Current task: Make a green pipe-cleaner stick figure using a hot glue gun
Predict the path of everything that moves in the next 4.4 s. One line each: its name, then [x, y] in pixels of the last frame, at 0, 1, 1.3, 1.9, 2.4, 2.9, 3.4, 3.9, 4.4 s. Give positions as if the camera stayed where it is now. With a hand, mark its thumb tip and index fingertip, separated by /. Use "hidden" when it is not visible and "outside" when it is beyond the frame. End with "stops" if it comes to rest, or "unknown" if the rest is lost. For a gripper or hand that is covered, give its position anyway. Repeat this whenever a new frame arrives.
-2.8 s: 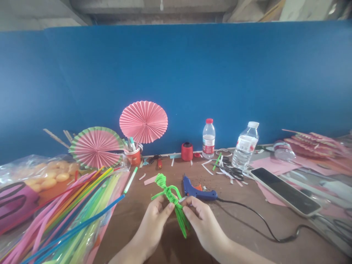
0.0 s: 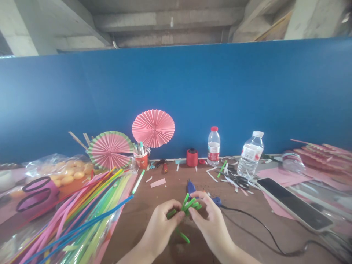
green pipe-cleaner figure: [186, 210] [184, 222] [192, 229] [187, 234] [192, 231] [198, 235] [190, 227] stops
left hand: [184, 213]/[186, 217] [185, 226]/[189, 230] [188, 228]/[191, 234] [190, 229]/[187, 234] [188, 231]/[189, 234] [187, 235]/[189, 242] [187, 223]/[188, 232] [182, 223]/[182, 232] [184, 222]/[183, 229]
right hand: [192, 208]/[192, 198] [192, 218]/[193, 227] [192, 222]/[195, 230] [202, 224]/[194, 228] [202, 225]/[190, 212] [200, 226]/[205, 236] [191, 216]/[187, 215] [192, 217]/[197, 228] [193, 223]/[191, 222]

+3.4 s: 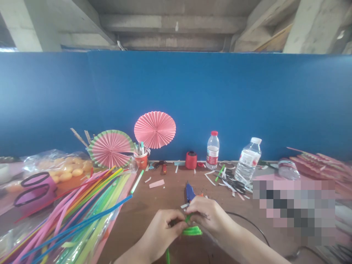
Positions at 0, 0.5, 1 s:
right hand: [190, 217]/[186, 216] [190, 218]/[194, 229] [192, 224]/[189, 223]

